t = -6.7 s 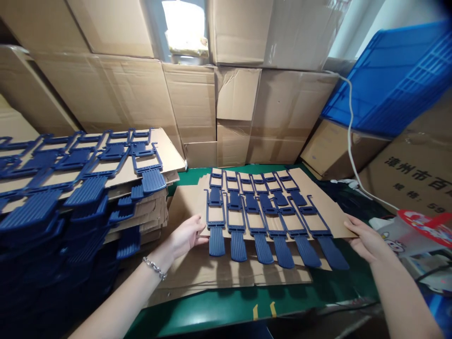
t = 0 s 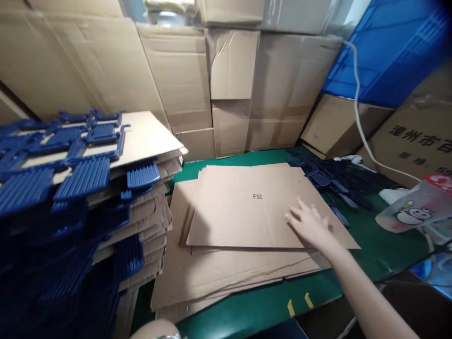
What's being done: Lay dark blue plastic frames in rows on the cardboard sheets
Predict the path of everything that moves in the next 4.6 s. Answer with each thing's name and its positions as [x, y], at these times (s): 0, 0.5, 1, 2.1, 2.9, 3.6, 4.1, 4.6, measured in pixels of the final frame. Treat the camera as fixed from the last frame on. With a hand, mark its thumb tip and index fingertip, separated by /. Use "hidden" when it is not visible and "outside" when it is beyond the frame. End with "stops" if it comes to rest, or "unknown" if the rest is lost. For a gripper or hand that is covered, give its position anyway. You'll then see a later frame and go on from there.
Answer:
cardboard sheet marked FSC: [261, 205] [252, 202] [254, 199] stops
small dark blue plastic frame: hidden hidden hidden hidden hidden [226, 169] [223, 171] [216, 180]
right hand: [286, 214]/[285, 206] [295, 194]/[291, 191] [306, 176]/[317, 170] [306, 167]/[312, 161] [309, 150]/[313, 149] [254, 186]/[245, 177] [250, 200]/[247, 194] [254, 196]/[252, 192]

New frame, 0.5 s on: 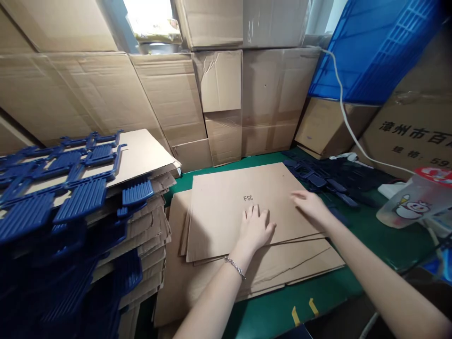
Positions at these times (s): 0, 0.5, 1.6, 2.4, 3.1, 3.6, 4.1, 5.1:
small dark blue plastic frame: hidden hidden hidden hidden [221, 177] [220, 179] [213, 188] [201, 189]
long dark blue plastic frame: hidden hidden hidden hidden hidden hidden [241, 181] [255, 185]
long dark blue plastic frame: hidden hidden hidden hidden hidden hidden [258, 197] [295, 197]
left hand: [275, 221]/[268, 209] [273, 221]/[268, 211] [274, 222]/[269, 211] [267, 218]/[264, 205] [224, 194]/[214, 188] [220, 200]/[221, 194] [213, 196]/[207, 191] [218, 203]/[205, 198]
right hand: [293, 196]/[289, 193] [303, 177]/[314, 170] [302, 168]/[308, 161] [301, 152]/[305, 151] [250, 192]/[241, 183] [248, 205]/[245, 200] [252, 201]/[250, 197] [270, 188]/[275, 185]

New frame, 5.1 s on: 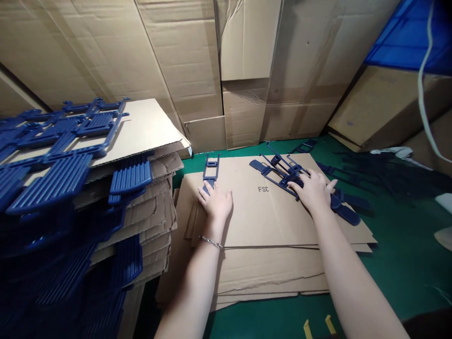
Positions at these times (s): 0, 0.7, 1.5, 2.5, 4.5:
small dark blue plastic frame: hidden [275, 163] [243, 172] [231, 177] [230, 175]
long dark blue plastic frame: hidden hidden [283, 191] [284, 189] [209, 212]
long dark blue plastic frame: [321, 196] [334, 203] stops
left hand: [228, 191]/[215, 183] [240, 189]/[235, 173] [247, 183]/[251, 182] [242, 194]/[239, 182] [212, 202]/[206, 192]
right hand: [290, 181]/[296, 178] [288, 181]/[286, 173] [249, 202]/[250, 179] [281, 190]/[281, 183] [250, 202]/[245, 200]

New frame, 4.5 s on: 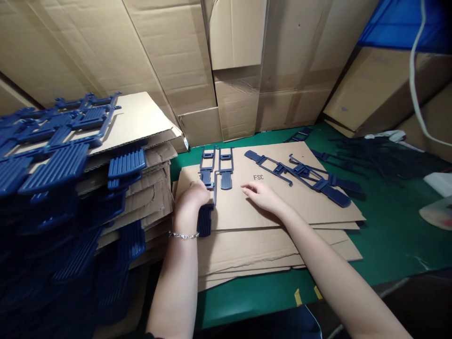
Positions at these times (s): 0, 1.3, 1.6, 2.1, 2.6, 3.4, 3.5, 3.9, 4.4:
long dark blue plastic frame: [270, 166] [270, 166] [270, 166] [274, 161] [272, 160] [269, 160] [271, 160] [264, 184] [253, 213]
left hand: [209, 192]/[203, 183] [290, 206]/[284, 185] [291, 205]/[280, 187] [291, 205]/[280, 188] [291, 205]/[281, 188] [288, 204]/[282, 190] [288, 204]/[282, 190] [315, 234]/[307, 234] [352, 325]/[358, 332]
right hand: [245, 190]/[241, 188] [281, 168]/[292, 164] [278, 175]/[288, 160] [296, 168]/[295, 169] [315, 163]/[315, 156] [296, 157]/[291, 161] [303, 155]/[296, 157] [286, 161]/[284, 166] [246, 179]/[243, 169]

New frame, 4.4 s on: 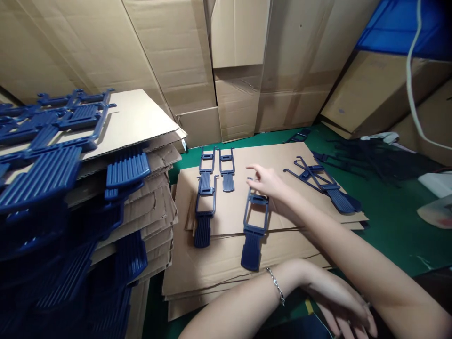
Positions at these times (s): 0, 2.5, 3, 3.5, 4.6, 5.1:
long dark blue plastic frame: [256, 217] [227, 206] stops
small dark blue plastic frame: [318, 176] [318, 176] [315, 174] [339, 165] [258, 169] [248, 167]
right hand: [249, 182]/[246, 171] [227, 242]/[215, 202] [308, 178]/[333, 175] [329, 170]/[350, 167] [253, 185]/[254, 173] [243, 176]/[244, 168]

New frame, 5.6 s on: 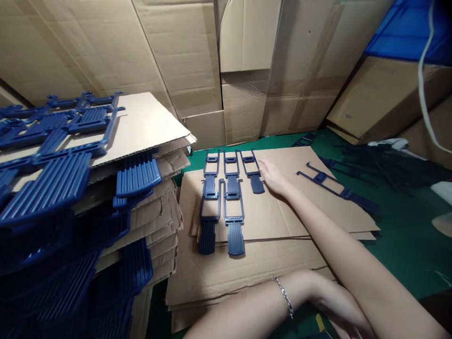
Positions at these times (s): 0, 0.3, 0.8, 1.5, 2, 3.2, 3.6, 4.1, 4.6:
long dark blue plastic frame: [335, 187] [333, 188] [298, 198] [258, 206] stops
bunch of dark blue plastic frames: hidden hidden hidden hidden hidden [381, 164] [384, 160] [385, 141] [394, 139]
right hand: [261, 168]/[259, 161] [319, 181]/[320, 170] [284, 187]/[296, 170] [270, 182]/[277, 168] [360, 176]/[377, 169] [365, 172]/[382, 170] [376, 165]/[395, 161] [367, 163]/[382, 146] [372, 161]/[386, 147]

